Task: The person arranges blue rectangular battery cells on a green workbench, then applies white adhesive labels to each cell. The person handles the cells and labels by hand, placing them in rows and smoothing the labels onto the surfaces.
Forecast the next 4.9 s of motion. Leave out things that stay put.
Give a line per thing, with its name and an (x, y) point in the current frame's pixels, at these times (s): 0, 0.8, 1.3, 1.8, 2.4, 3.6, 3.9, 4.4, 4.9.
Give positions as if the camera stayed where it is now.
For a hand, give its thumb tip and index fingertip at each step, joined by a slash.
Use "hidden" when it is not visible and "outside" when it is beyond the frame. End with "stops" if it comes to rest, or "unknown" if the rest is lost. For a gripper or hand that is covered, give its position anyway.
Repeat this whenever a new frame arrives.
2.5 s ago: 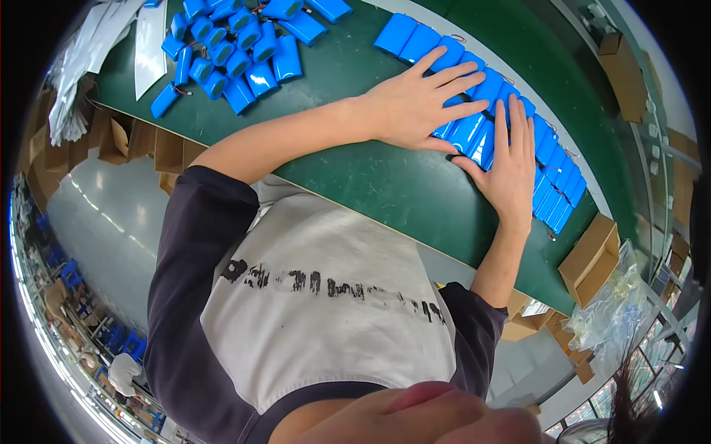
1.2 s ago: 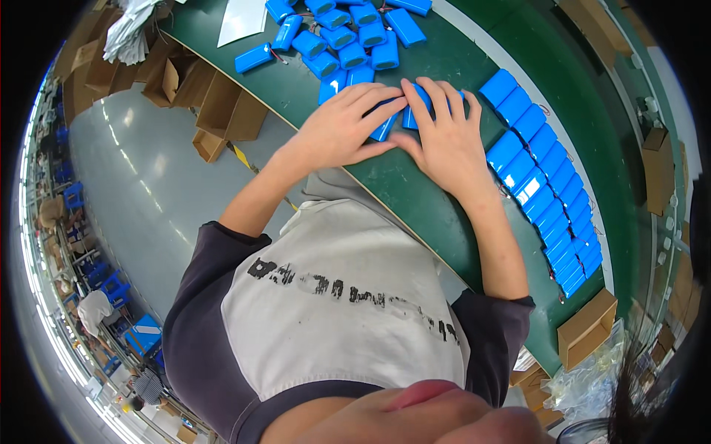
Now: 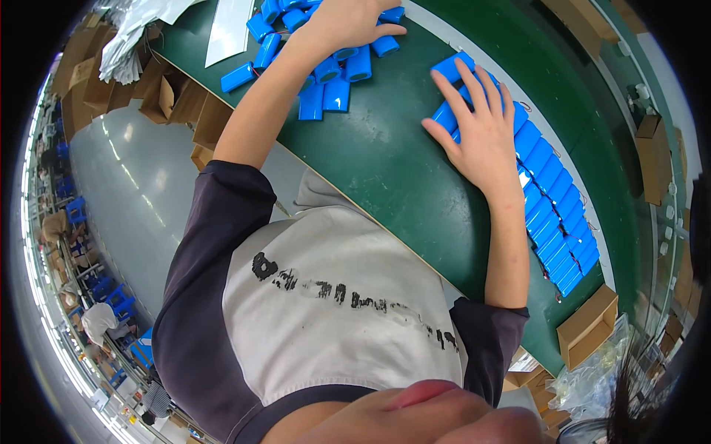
blue battery cell: (389, 14) (383, 39) stops
blue battery cell: (384, 44) (427, 99) stops
blue battery cell: (311, 102) (311, 102) (311, 102) (312, 107) (336, 124) (369, 183) (368, 183) (389, 177) (392, 174)
blue battery cell: (337, 95) (337, 95) (337, 95) (337, 95) (350, 107) (386, 184) (387, 185) (407, 186) (409, 186)
blue battery cell: (359, 63) (359, 63) (359, 63) (368, 82) (374, 92) (409, 182) (410, 184) hidden hidden
blue battery cell: hidden hidden hidden (348, 51) (348, 51) (346, 57) (346, 58) (358, 121) (367, 126)
blue battery cell: hidden hidden hidden hidden hidden hidden (325, 73) (323, 91) (343, 138)
left hand: (394, 29)/(392, 3) (408, 115)/(444, 82) (323, 72)/(315, 44) (325, 144)/(323, 118) (341, 121)/(344, 85) (376, 97)/(391, 55) (350, 125)/(371, 95) (346, 153)/(360, 100) (360, 162)/(383, 111)
right hand: (427, 120)/(441, 80) (449, 95)/(453, 68) (402, 112)/(399, 85) (367, 120)/(360, 94) (351, 147)/(339, 113) (374, 208)/(368, 166) (373, 207)/(369, 164) (391, 202)/(392, 163) (394, 199)/(395, 160)

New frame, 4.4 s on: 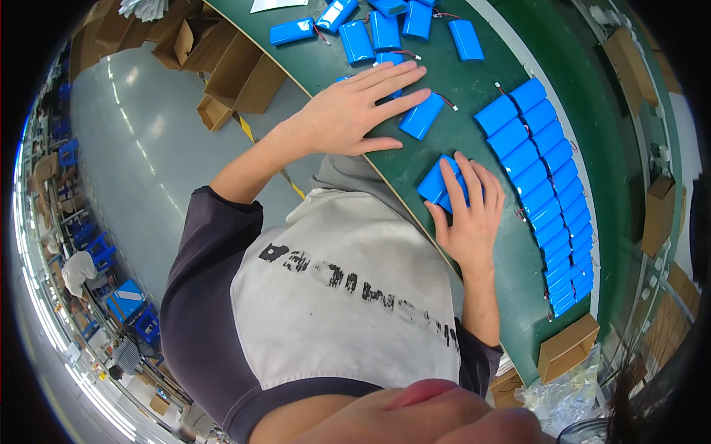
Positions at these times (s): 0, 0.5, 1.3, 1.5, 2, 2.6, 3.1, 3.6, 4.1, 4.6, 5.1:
blue battery cell: (292, 32) (292, 32) (292, 32) (292, 32) (292, 32) (292, 32) (292, 32) (292, 32) (304, 54) (317, 80) hidden
blue battery cell: (337, 13) (337, 13) (337, 13) (337, 13) (337, 13) (337, 13) (337, 13) (337, 13) (345, 10) (374, 94) (437, 191)
blue battery cell: (438, 179) (441, 176) (480, 249) (503, 293) (532, 306) hidden hidden hidden hidden hidden hidden
blue battery cell: (454, 192) (457, 193) (493, 264) (512, 305) (539, 318) hidden hidden hidden hidden hidden hidden
blue battery cell: (421, 114) (427, 122) (470, 234) (496, 281) (525, 296) hidden hidden hidden hidden hidden hidden
blue battery cell: (389, 72) (397, 126) (456, 218) (468, 228) (498, 253) (529, 281) stops
blue battery cell: (357, 43) (357, 43) (357, 43) (357, 43) (357, 43) (357, 43) (356, 35) (373, 76) (387, 118) (429, 187) (473, 221)
blue battery cell: (386, 31) (386, 31) (386, 31) (386, 31) (386, 31) (386, 31) (386, 27) (402, 119) (413, 114) (451, 191) (494, 230)
blue battery cell: (418, 20) (418, 20) (418, 20) (418, 20) (418, 20) (418, 20) (429, 109) (437, 114) (445, 120) (471, 196) (504, 238)
left hand: (396, 142)/(430, 95) (408, 155)/(449, 112) (444, 240)/(495, 225) (476, 284)/(516, 277) (510, 304)/(542, 297) (526, 217)/(547, 220) (406, 93)/(424, 61) (385, 139)/(410, 113) (333, 31)/outside (356, 102)/(359, 57) (429, 216)/(465, 196)
right hand: (430, 202)/(443, 166) (433, 200)/(448, 163) (459, 259)/(495, 235) (483, 295)/(515, 282) (515, 307)/(551, 297) (508, 327)/(536, 311) (418, 125)/(434, 81) (383, 138)/(406, 75) (383, 144)/(377, 109) (414, 208)/(420, 173) (450, 234)/(467, 210)

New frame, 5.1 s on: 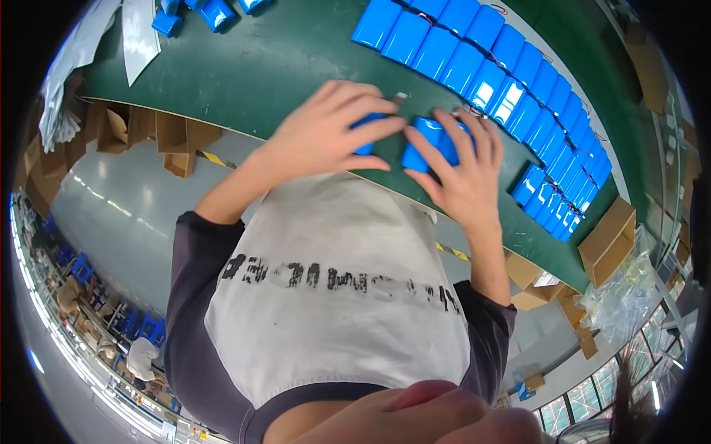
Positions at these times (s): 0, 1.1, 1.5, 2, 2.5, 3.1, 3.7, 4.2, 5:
blue battery cell: (367, 133) (458, 129) hidden hidden hidden hidden hidden hidden hidden
blue battery cell: (253, 3) outside (294, 64) (288, 107) (294, 110) (305, 121) (304, 118) hidden hidden
blue battery cell: hidden hidden (283, 28) (283, 59) (290, 60) (327, 74) (323, 102) hidden hidden
blue battery cell: hidden hidden (136, 41) (136, 41) (147, 35) (181, 31) (165, 46) (350, 86) (346, 86)
blue battery cell: hidden hidden hidden outside (156, 4) (181, 46) (158, 71) (325, 58) (323, 76)
left hand: (376, 162)/(398, 123) outside (279, 79)/(280, 29) outside (196, 23)/outside (220, 45)/(204, 11) (199, 65)/(173, 32) (329, 110)/(373, 63) (339, 108)/(353, 67)
right hand: (409, 169)/(411, 137) (494, 188)/(514, 130) (311, 108)/(287, 57) (266, 96)/(244, 52) (274, 92)/(252, 49) (306, 125)/(304, 67) (298, 140)/(290, 99) (370, 120)/(391, 64) (352, 115)/(359, 55)

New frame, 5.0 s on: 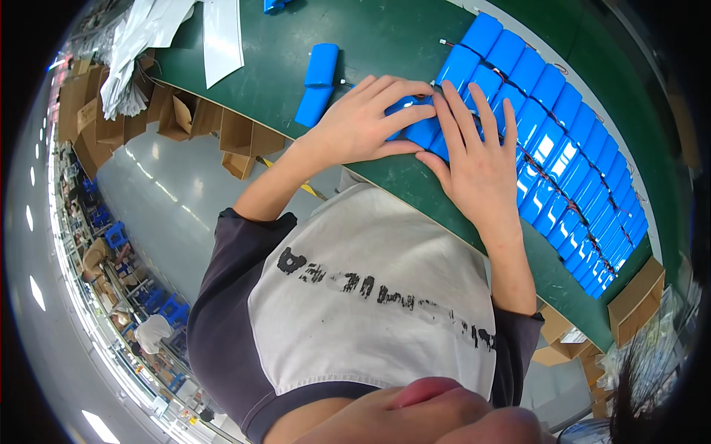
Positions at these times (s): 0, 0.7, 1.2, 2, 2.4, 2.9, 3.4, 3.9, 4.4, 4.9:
blue battery cell: (321, 65) (321, 65) (321, 65) (321, 65) (321, 65) (378, 98) (402, 105) stops
blue battery cell: (312, 107) (312, 107) (312, 107) (312, 107) (312, 107) (312, 107) (259, 109) (290, 34) (288, 33) (332, 28)
blue battery cell: (423, 129) (452, 135) (452, 135) (452, 135) (452, 135) hidden hidden hidden hidden hidden
blue battery cell: (401, 114) (428, 120) (428, 120) (428, 120) (428, 120) (428, 120) hidden hidden hidden hidden
blue battery cell: hidden (411, 26) (419, 46) (435, 62) (433, 62) (432, 61) (432, 61) (432, 61) (432, 61) hidden
blue battery cell: outside outside outside outside outside outside outside outside (284, 30) (338, 38)
left hand: (412, 146)/(429, 110) (422, 50)/(431, 9) (436, 76)/(437, 19) (440, 90)/(458, 48) (445, 53)/(460, 21) (399, 107)/(385, 70) (355, 79)/(345, 44) (309, 17)/outside (304, 46)/(287, 4) (357, 49)/(370, 7)
right hand: (422, 155)/(436, 100) (470, 26)/(465, 1) (462, 13)/(455, 1) (452, 21)/(457, 2) (459, 21)/(460, 4) (458, 18)/(460, 4) (456, 18)/(460, 4) (459, 17)/(461, 3) (457, 20)/(459, 6) (438, 22)/outside

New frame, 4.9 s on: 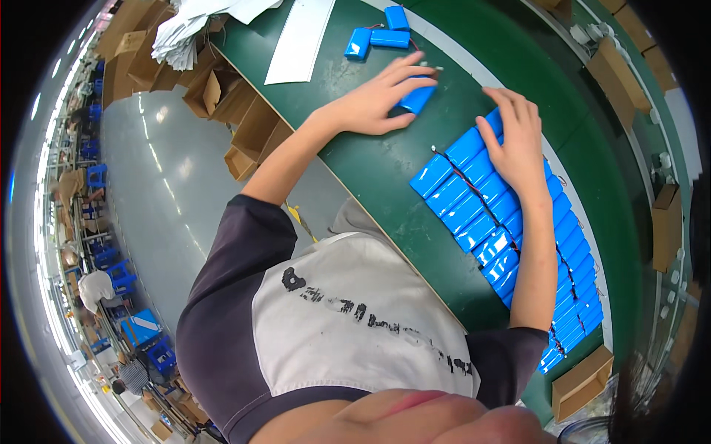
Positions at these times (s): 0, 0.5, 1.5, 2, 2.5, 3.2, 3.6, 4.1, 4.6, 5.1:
blue battery cell: (417, 97) (451, 95) (469, 98) (470, 100) hidden hidden hidden hidden hidden hidden
blue battery cell: (400, 98) (439, 92) (458, 91) (458, 90) hidden hidden hidden hidden hidden hidden
blue battery cell: (390, 39) (392, 40) (400, 54) (393, 58) (455, 111) (436, 110) (436, 110) (436, 110) hidden hidden
blue battery cell: (358, 43) hidden hidden (388, 69) (456, 128) (451, 128) (451, 128) (451, 128) hidden hidden
blue battery cell: (397, 18) (397, 18) (397, 18) (397, 18) (397, 18) (393, 53) (412, 156) (417, 157) stops
white label sheet: (300, 39) (300, 39) (300, 39) (300, 39) (300, 39) (300, 39) (300, 39) (311, 41) (375, 136) (382, 127)
thin white paper scrap: hidden hidden hidden hidden hidden hidden hidden hidden (372, 65) (358, 69)
left hand: (410, 113)/(438, 84) (394, 62)/(393, 34) (402, 61)/(412, 43) (400, 81)/(403, 70) (453, 139)/(473, 121) (395, 70)/(407, 49) (398, 182)/(407, 153) (331, 104)/(306, 64) (359, 199)/(379, 183) (355, 70)/(350, 61)
right hand: (484, 118)/(488, 90) (444, 108)/(437, 85) (454, 102)/(453, 81) (453, 102)/(453, 83) (474, 92)/(468, 74) (484, 86)/(480, 75) (482, 84)/(478, 71) (487, 80)/(486, 69) (391, 109)/(386, 114) (408, 110)/(404, 95)

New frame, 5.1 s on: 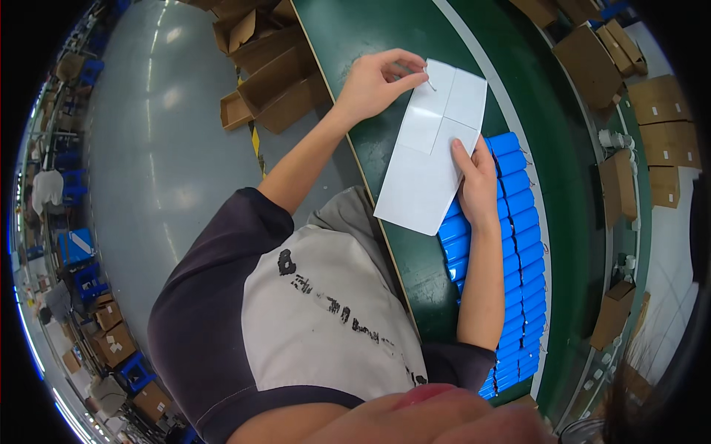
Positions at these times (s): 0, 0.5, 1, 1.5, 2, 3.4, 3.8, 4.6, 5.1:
white label sheet: (432, 144) (435, 138) (435, 137) (488, 124) (495, 153) (440, 76) (431, 78) stops
thin white paper scrap: (430, 82) outside hidden hidden hidden hidden hidden hidden hidden
white adhesive label: hidden hidden hidden hidden hidden (520, 149) (504, 144) stops
white adhesive label: hidden hidden hidden hidden hidden (521, 173) (509, 166) (472, 151) (468, 155)
white adhesive labels: hidden hidden hidden hidden hidden (525, 197) (520, 188) (486, 190) (502, 182)
left hand: (423, 80)/(420, 69) outside outside (424, 113)/(434, 129) (456, 127)/(462, 148) (463, 88)/(474, 80) (484, 143)/(496, 141) (450, 148)/(472, 148) (454, 166)/(480, 156)
right hand: (452, 139)/(450, 122) (446, 143)/(442, 129) (435, 150)/(431, 134) (499, 130)/(497, 115) (521, 159)/(540, 156) (531, 148)/(530, 151) (510, 138)/(515, 139) (483, 150)/(484, 132) (512, 166)/(515, 135)

